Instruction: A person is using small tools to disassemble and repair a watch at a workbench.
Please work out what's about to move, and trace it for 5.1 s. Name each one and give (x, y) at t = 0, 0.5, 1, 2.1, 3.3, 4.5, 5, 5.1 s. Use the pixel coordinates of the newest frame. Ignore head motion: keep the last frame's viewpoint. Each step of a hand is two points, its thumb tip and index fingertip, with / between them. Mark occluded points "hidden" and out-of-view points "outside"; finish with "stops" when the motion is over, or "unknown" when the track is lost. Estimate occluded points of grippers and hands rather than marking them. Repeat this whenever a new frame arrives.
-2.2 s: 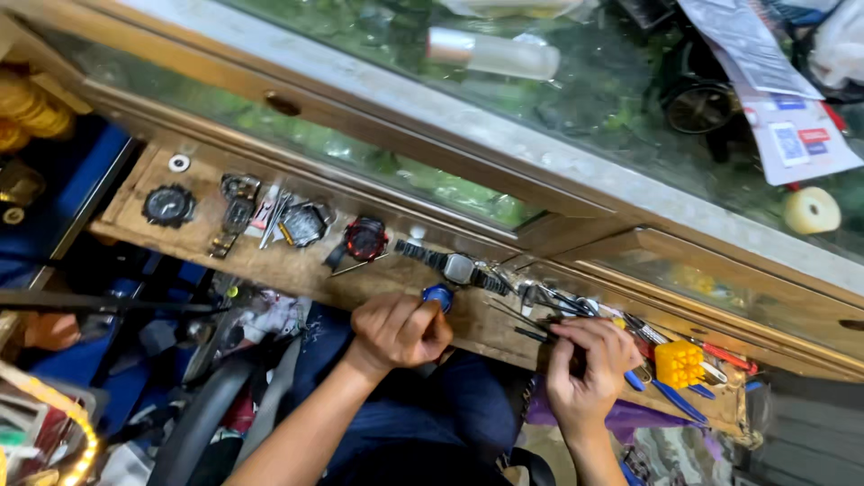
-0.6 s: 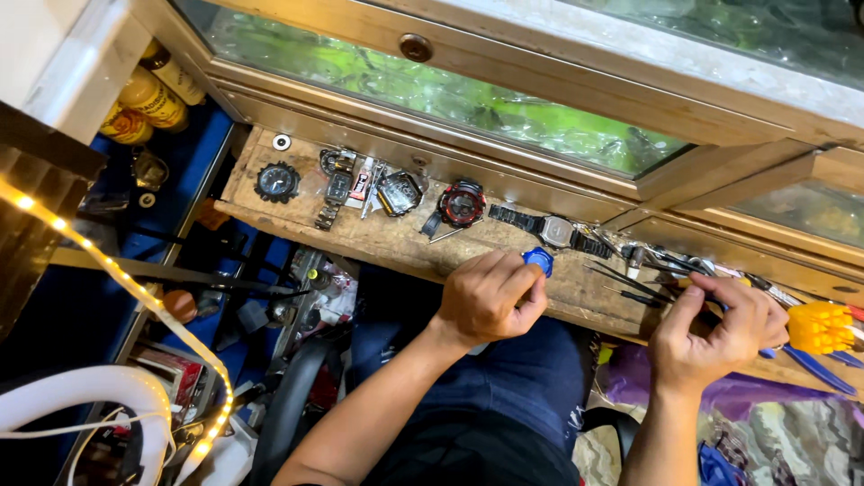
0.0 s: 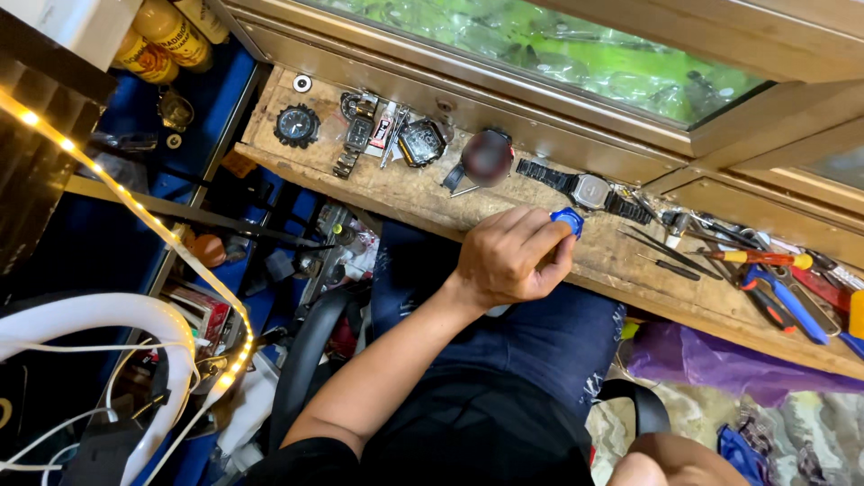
black round strapless watch: (297, 126) (297, 126) (298, 126) (575, 285) (561, 301) (559, 312) stops
left hand: (570, 236)/(564, 233) (568, 240)/(567, 239) (330, 121)/(276, 107) (574, 259)/(593, 261) (566, 313)/(567, 299) (562, 321)/(565, 303) (560, 325)/(564, 302) (560, 328)/(569, 302)

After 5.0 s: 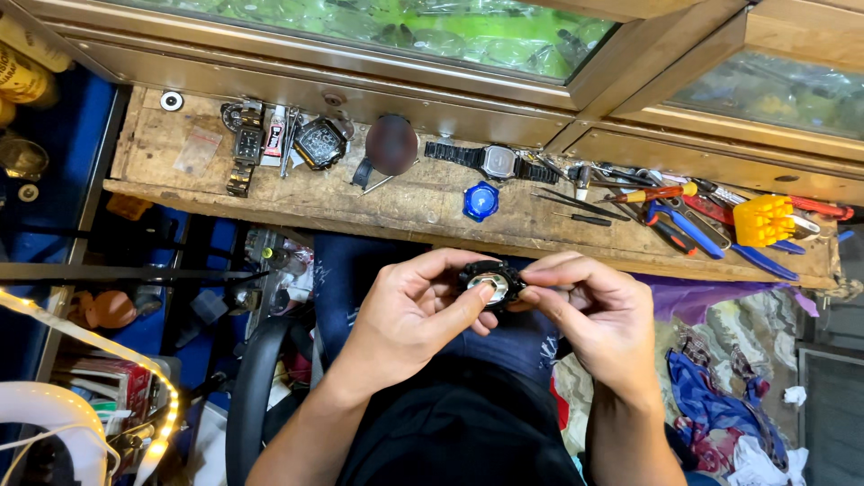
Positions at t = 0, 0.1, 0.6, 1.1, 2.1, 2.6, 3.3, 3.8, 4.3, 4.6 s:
left hand: (488, 294)/(489, 271) (488, 297)/(493, 270) (484, 295)/(496, 265) (483, 290)/(488, 271) (484, 303)/(479, 300) (483, 302)/(479, 299) (481, 296)/(483, 285) (482, 302)/(483, 291) (479, 296)/(498, 278) (478, 296)/(499, 268)
right hand: (528, 295)/(531, 283) (530, 294)/(530, 284) (518, 293)/(518, 287) (512, 294)/(514, 273) (508, 308)/(519, 296) (513, 308)/(522, 295) (510, 301)/(513, 285) (509, 307)/(516, 294) (524, 302)/(526, 283) (526, 303)/(524, 285)

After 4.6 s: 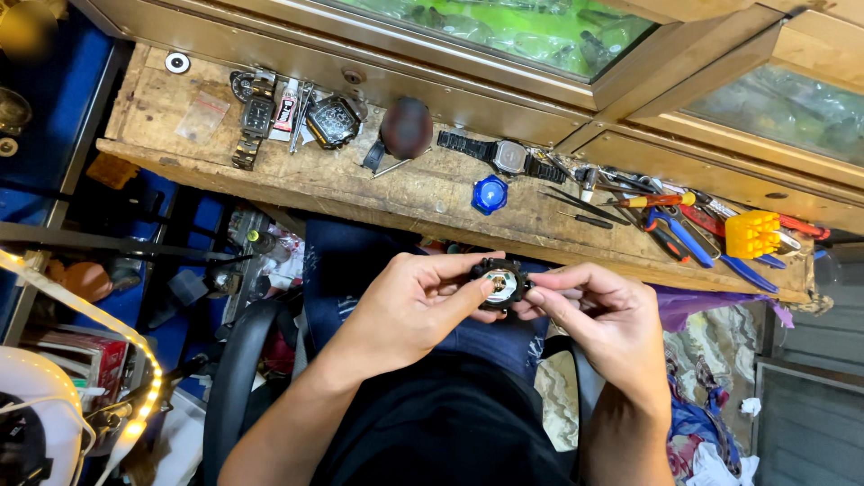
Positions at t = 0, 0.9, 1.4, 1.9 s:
black round strapless watch: (501, 283) (507, 287) (492, 266) (478, 256)
left hand: (494, 286)/(516, 260) (490, 296)/(501, 264) (473, 274)/(502, 250) (482, 291)/(482, 213)
right hand: (535, 297)/(534, 279) (534, 292)/(532, 281) (519, 281)/(531, 275) (501, 269)/(511, 269)

